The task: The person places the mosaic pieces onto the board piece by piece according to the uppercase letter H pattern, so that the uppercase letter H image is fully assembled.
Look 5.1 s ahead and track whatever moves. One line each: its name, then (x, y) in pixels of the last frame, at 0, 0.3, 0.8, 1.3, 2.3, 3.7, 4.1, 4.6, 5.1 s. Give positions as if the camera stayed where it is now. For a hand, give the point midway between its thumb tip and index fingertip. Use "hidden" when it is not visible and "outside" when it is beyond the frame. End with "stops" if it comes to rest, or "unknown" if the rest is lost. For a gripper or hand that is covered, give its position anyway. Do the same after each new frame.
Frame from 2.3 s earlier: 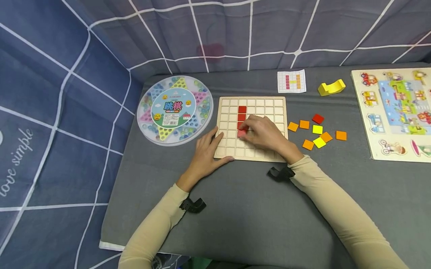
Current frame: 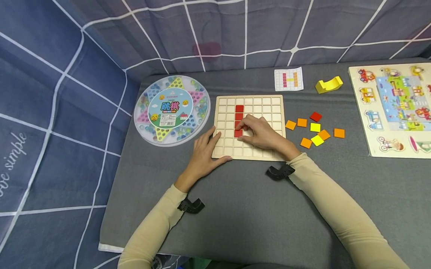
red square mosaic tile: (316, 117) (316, 117) (316, 117) (316, 117) (316, 116) (311, 114) (310, 114) (309, 115) (277, 120)
right hand: (237, 135) (237, 135) (238, 134) (280, 118) (316, 113) (310, 113) (310, 113) (309, 113) (275, 121)

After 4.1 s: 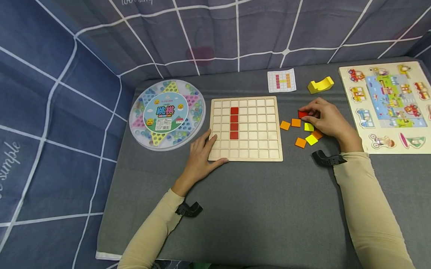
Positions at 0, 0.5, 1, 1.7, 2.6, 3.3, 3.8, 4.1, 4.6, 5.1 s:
red square mosaic tile: (303, 114) (302, 114) (271, 121) (238, 141) (234, 143) stops
right hand: (303, 113) (302, 113) (269, 122) (234, 143) (230, 143) stops

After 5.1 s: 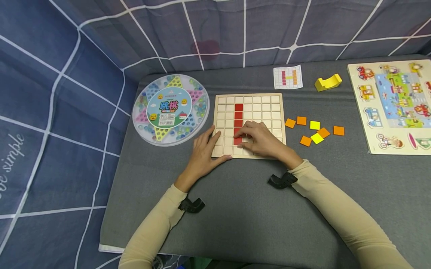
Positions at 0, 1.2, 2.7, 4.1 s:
yellow square mosaic tile: (315, 126) (315, 126) (309, 121) (307, 121)
right hand: (235, 143) (274, 132) (309, 120) (306, 121)

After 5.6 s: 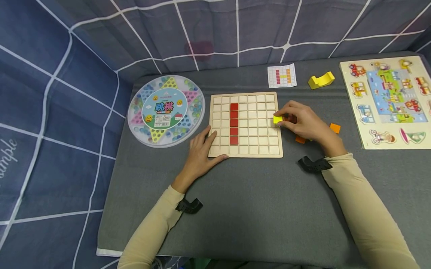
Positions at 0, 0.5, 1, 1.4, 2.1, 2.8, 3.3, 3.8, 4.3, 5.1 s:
yellow square mosaic tile: (277, 120) (248, 119) (244, 123) stops
right hand: (277, 120) (246, 120) (241, 124) (240, 123) (240, 123) (240, 123) (242, 123) (269, 127) (309, 130) (309, 134)

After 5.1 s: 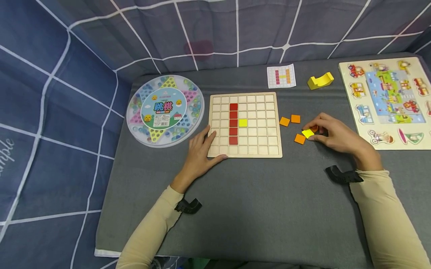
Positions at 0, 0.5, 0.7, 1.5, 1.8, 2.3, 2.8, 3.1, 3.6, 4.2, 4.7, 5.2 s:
yellow square mosaic tile: (308, 133) (306, 132) (306, 132) (305, 131) (303, 132) (284, 127) (255, 117) (254, 121) stops
right hand: (308, 134) (306, 133) (306, 132) (305, 132) (303, 133) (284, 128) (253, 120) (252, 122) stops

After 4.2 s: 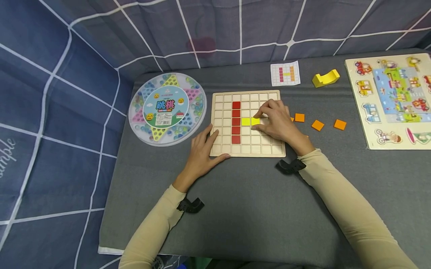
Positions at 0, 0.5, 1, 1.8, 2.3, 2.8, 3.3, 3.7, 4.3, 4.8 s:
orange square mosaic tile: (292, 119) (292, 119) (292, 119) (292, 119) (292, 119) (289, 119) (289, 119) (289, 120) (289, 119) (279, 111)
right hand: (253, 123) (253, 122) (253, 122) (274, 118) (288, 120) (289, 121) (290, 120) (290, 121) (290, 120) (280, 112)

